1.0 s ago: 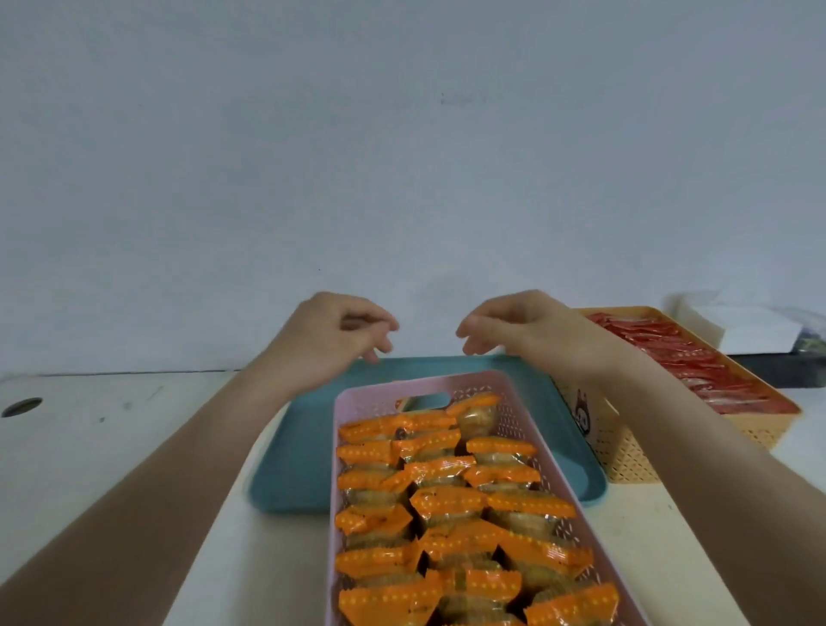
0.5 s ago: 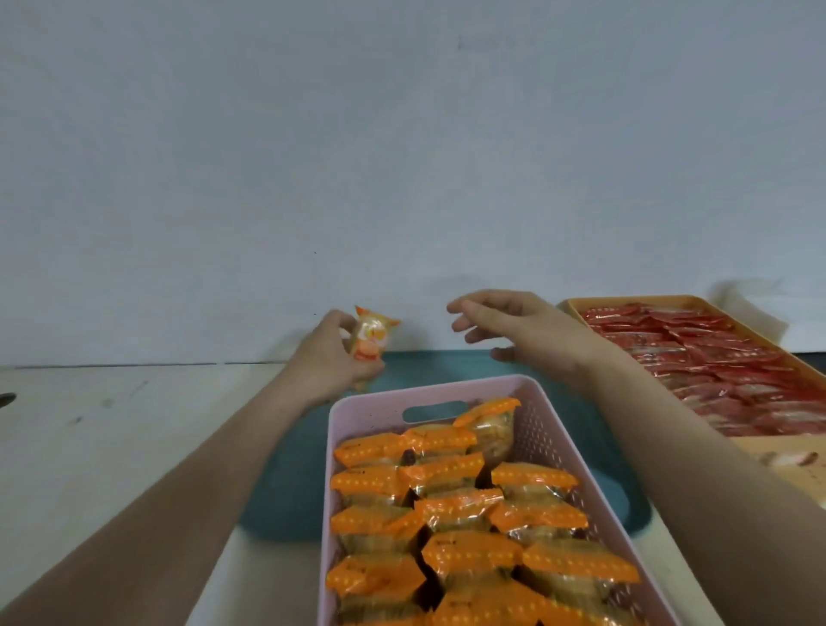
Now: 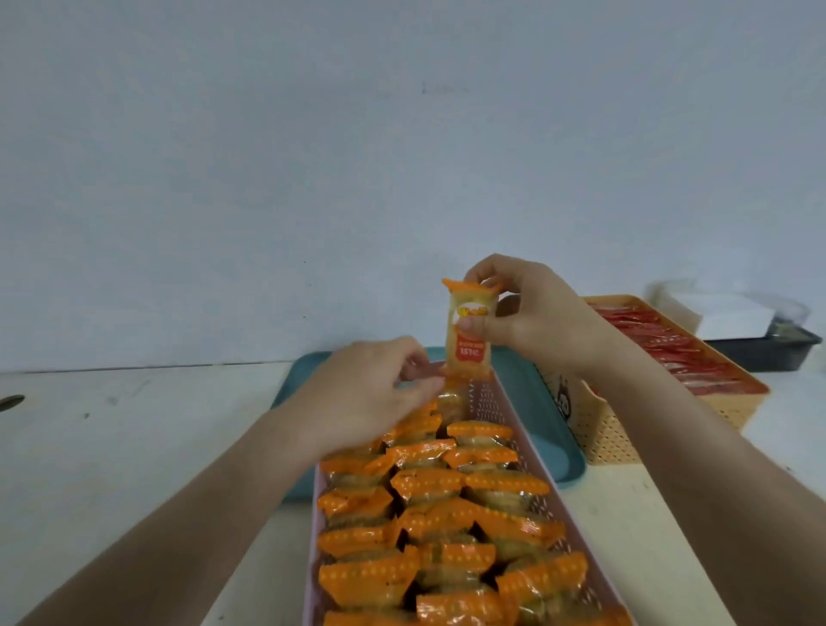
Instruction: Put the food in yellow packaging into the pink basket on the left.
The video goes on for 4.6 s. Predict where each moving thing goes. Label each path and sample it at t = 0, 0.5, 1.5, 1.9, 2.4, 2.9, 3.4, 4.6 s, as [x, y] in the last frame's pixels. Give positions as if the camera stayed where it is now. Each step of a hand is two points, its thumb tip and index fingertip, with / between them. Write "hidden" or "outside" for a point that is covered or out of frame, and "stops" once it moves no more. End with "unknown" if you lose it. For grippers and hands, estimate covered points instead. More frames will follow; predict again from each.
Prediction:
yellow-orange snack packet: [470, 330] [469, 350] [470, 392] [429, 316] [380, 320] stops
pink basket of orange snacks: [439, 519] [439, 519] [438, 526] [360, 416] [338, 398] [317, 395] stops
yellow basket of red snacks: [665, 374] [665, 374] [665, 374] [665, 374] [665, 374] [665, 374] [648, 383] [497, 395]
left hand: [445, 373]/[436, 361] [455, 415]/[466, 398] [354, 470]/[370, 457] [285, 420]/[289, 375] [305, 446]/[281, 359] [472, 405]/[475, 376] [600, 377]/[600, 406] [450, 410]/[440, 386]
right hand: [455, 318]/[461, 293] [470, 330]/[467, 299] [506, 433]/[504, 471] [459, 348]/[449, 377] [401, 347]/[396, 373] [582, 314]/[568, 299] [749, 375]/[727, 395] [586, 367]/[566, 390]

